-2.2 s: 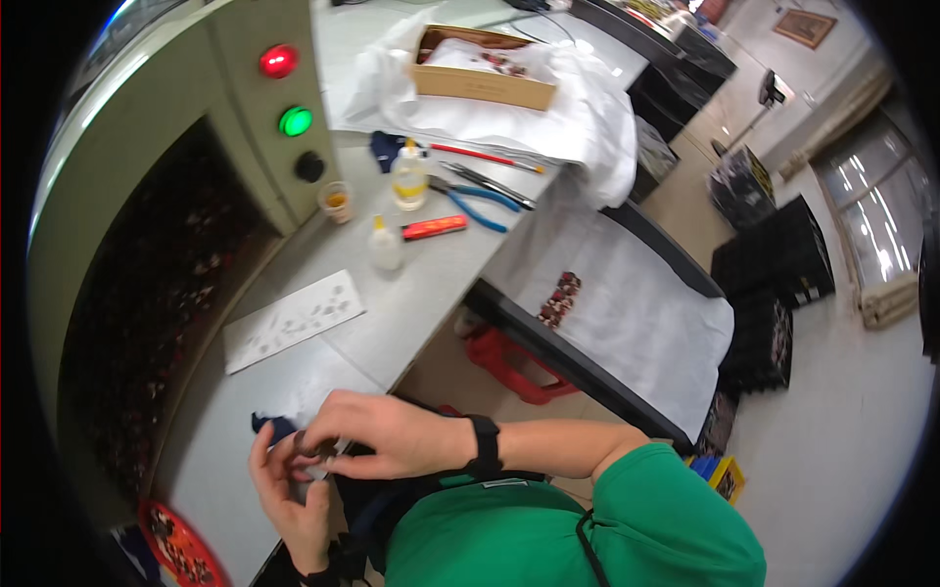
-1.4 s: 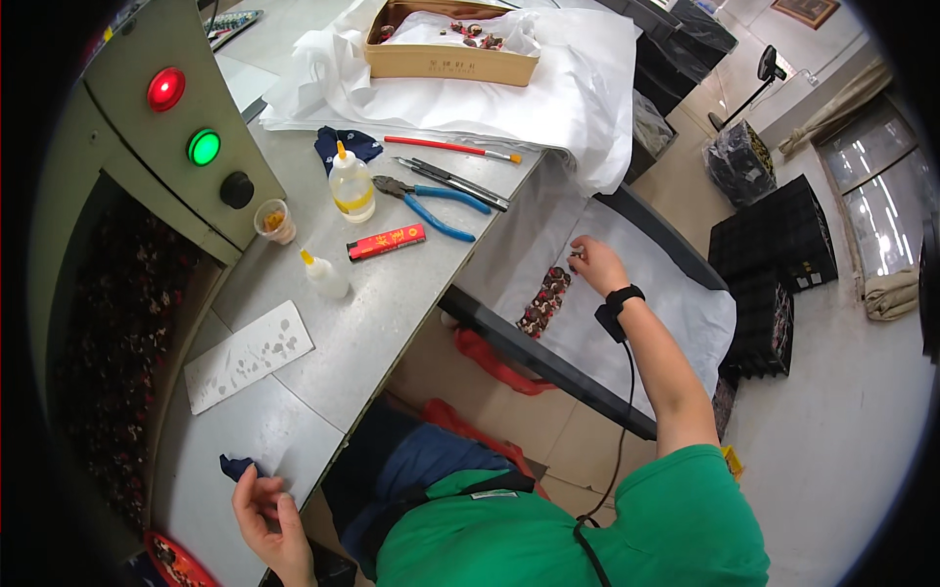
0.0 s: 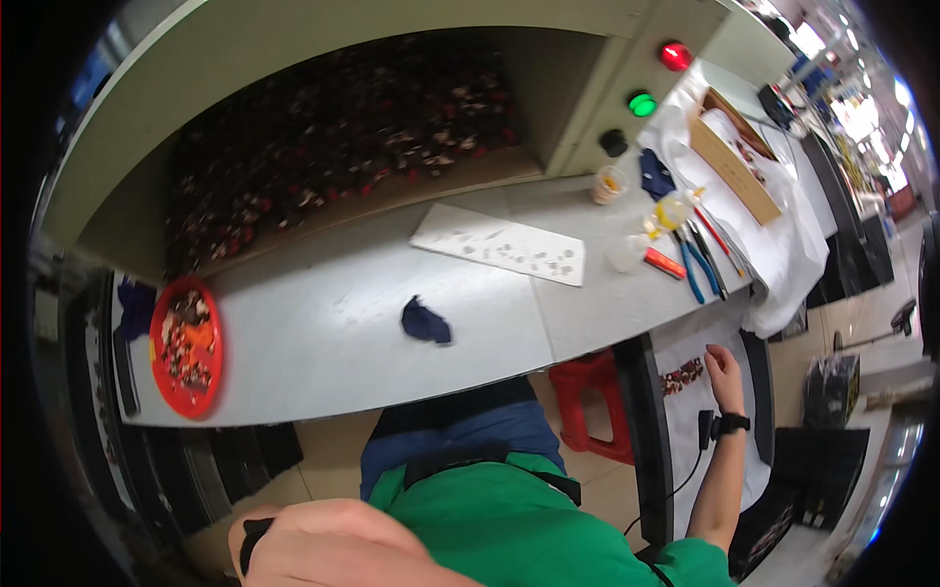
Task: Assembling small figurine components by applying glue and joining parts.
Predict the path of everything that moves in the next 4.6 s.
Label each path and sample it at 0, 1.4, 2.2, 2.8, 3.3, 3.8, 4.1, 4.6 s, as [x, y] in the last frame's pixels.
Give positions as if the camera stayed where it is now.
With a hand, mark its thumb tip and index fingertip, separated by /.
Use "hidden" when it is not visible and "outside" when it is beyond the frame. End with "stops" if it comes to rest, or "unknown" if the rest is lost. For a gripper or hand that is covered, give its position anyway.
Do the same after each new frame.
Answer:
left hand: outside [229, 207]/[230, 190] [293, 128]/[290, 109] [309, 116]/[313, 103] [453, 326]/[450, 290] [445, 332]/[456, 296] stops
right hand: [708, 356]/[709, 346] [451, 342]/[444, 333] [441, 346]/[437, 332] [439, 354]/[433, 336] [469, 352]/[475, 314] [475, 354]/[483, 318] [469, 357]/[484, 323] [469, 365]/[482, 333]

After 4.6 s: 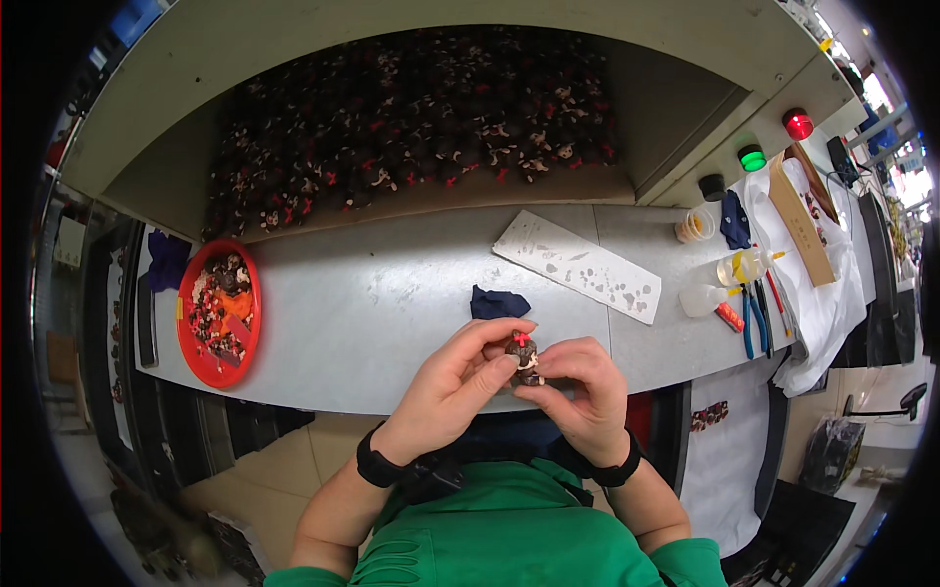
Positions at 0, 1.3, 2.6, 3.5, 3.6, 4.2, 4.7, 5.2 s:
left hand: [508, 360]/[525, 321] [498, 348]/[526, 329] [508, 339]/[521, 357] [505, 360]/[537, 340] [509, 362]/[540, 343] [504, 354]/[533, 340] [531, 384]/[535, 338] [518, 380]/[529, 336]

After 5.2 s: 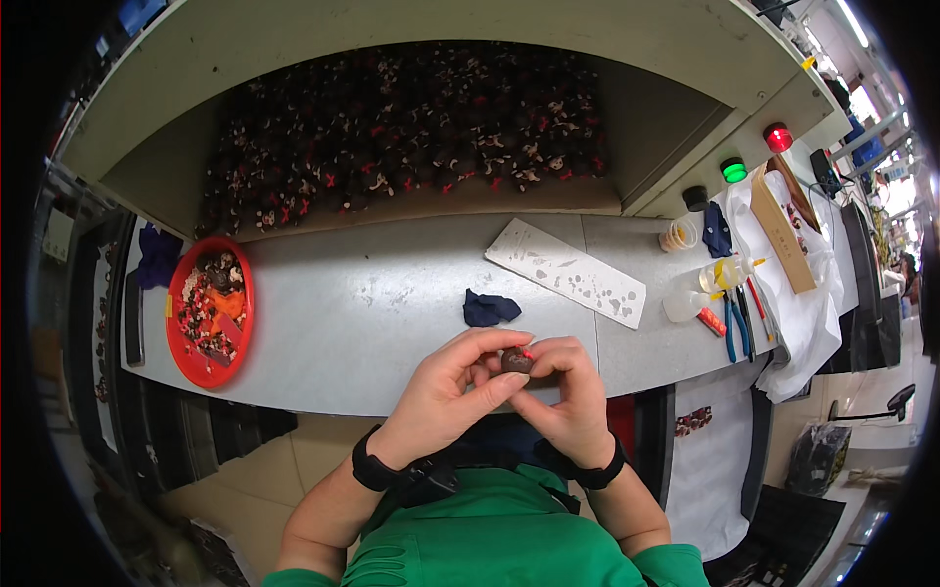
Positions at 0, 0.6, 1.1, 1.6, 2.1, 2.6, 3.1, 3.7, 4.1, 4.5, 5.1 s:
left hand: [509, 382]/[519, 339] [518, 387]/[522, 344] [531, 392]/[529, 355] [529, 389]/[530, 359] [511, 384]/[519, 342] [505, 381]/[521, 343] [501, 372]/[526, 340] [511, 384]/[528, 338] stops
right hand: [504, 391]/[534, 371] [535, 377]/[545, 355] [547, 367]/[544, 352] [539, 366]/[546, 360] [543, 363]/[536, 348] [538, 366]/[534, 349] [534, 366]/[536, 347] [532, 368]/[535, 354] [532, 366]/[538, 355] stops

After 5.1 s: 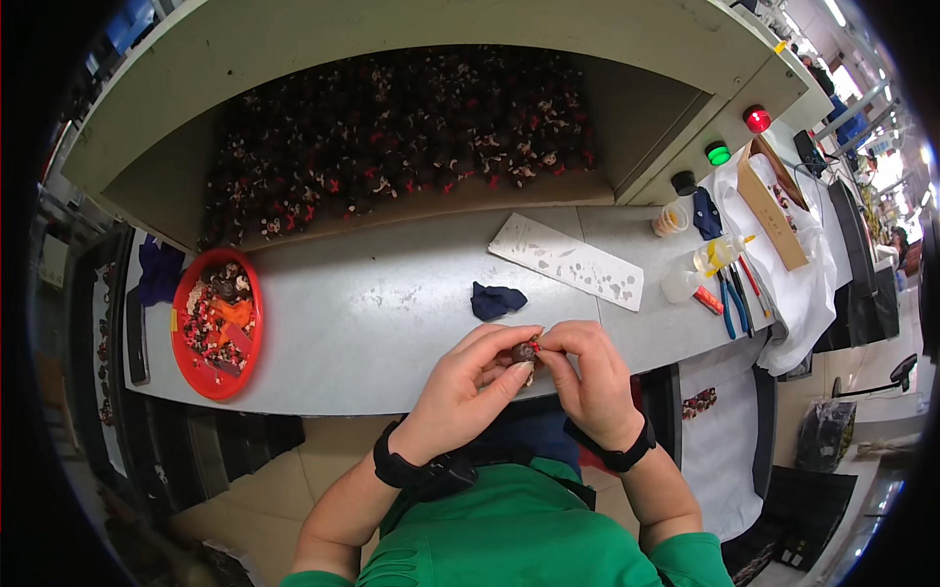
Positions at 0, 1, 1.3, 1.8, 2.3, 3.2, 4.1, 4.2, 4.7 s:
white glue bottle with yellow nozzle: [681, 286] [681, 286] [681, 286] [681, 286] [680, 316] [598, 393] [659, 353] [640, 361] [596, 362]
left hand: [524, 371]/[540, 330] [520, 378]/[535, 339] [511, 364]/[522, 333] [503, 357]/[529, 333] [501, 353]/[523, 334] unknown
right hand: [541, 355]/[551, 343] [539, 358]/[545, 345] [633, 337]/[638, 326] [686, 300]/[719, 275] [659, 328]/[672, 312] [578, 412]/[606, 390] [630, 355]/[637, 347] [601, 363]/[611, 355] [554, 362]/[558, 349]

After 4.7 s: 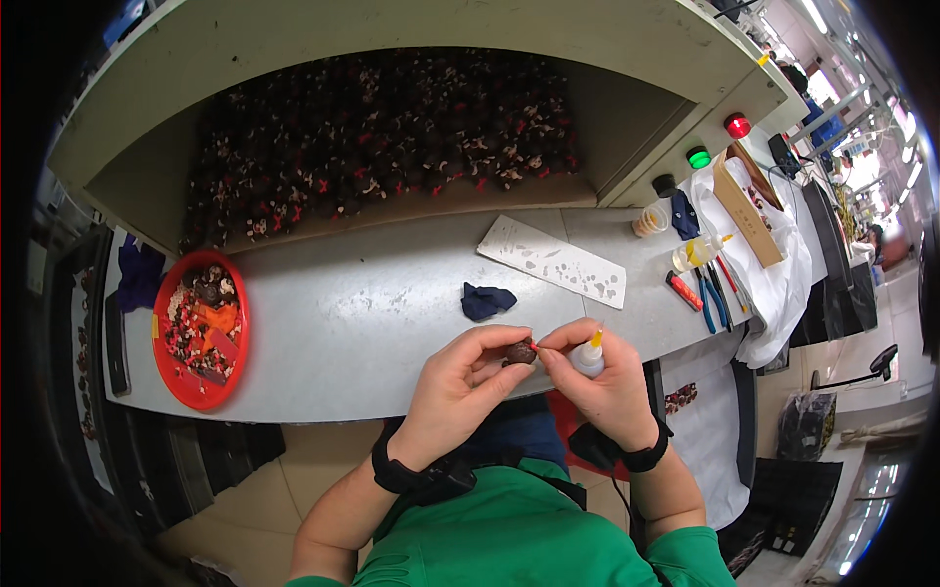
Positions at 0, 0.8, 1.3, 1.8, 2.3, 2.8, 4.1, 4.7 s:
small brown figurine with red bow: [520, 354] [524, 355] [515, 361] [511, 359] [506, 362] [497, 359] [484, 350] [499, 358]
white glue bottle with yellow nozzle: [587, 358] [586, 363] [573, 370] [573, 375] [577, 369] [576, 366] [580, 367] [627, 370]
left hand: [523, 373]/[525, 332] [526, 377]/[529, 337] [527, 376]/[527, 341] [508, 373]/[520, 344] [493, 372]/[505, 342] [482, 367]/[497, 333] [455, 338]/[485, 305] [477, 344]/[504, 304]
right hand: [546, 359]/[549, 347] [552, 361]/[555, 352] [538, 371]/[541, 362] [530, 374]/[533, 362] [528, 368]/[532, 356] [532, 362]/[535, 353] [534, 369]/[539, 350] [595, 390]/[616, 354]

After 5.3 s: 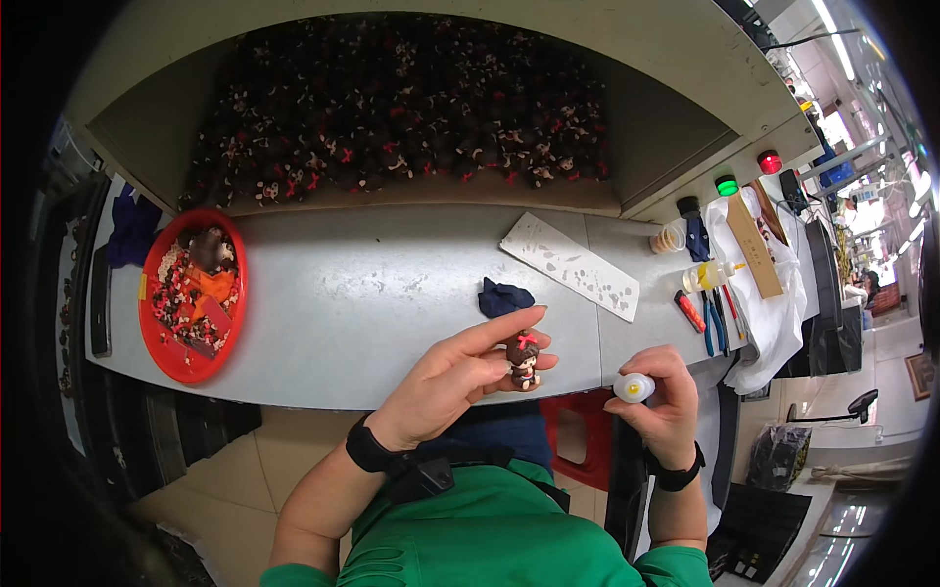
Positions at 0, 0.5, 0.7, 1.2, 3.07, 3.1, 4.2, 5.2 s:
small brown figurine with red bow: [523, 361] [524, 363] [530, 357] [534, 363] [530, 373] [527, 373] [534, 369] [543, 373]
white glue bottle with yellow nozzle: [633, 387] [622, 388] [624, 387] [631, 388] [681, 315] stops
left hand: [501, 361]/[534, 310] [503, 360]/[534, 312] [515, 370]/[535, 312] [533, 393]/[550, 326] [526, 404]/[540, 328] [523, 403]/[540, 330] [535, 400]/[541, 343] [542, 391]/[549, 358]
right hand: [602, 407]/[629, 373] [594, 411]/[617, 374] [594, 411]/[617, 374] [601, 409]/[626, 378] [539, 401]/[570, 362] [531, 399]/[561, 360] [544, 388]/[558, 358] [564, 367]/[563, 360]

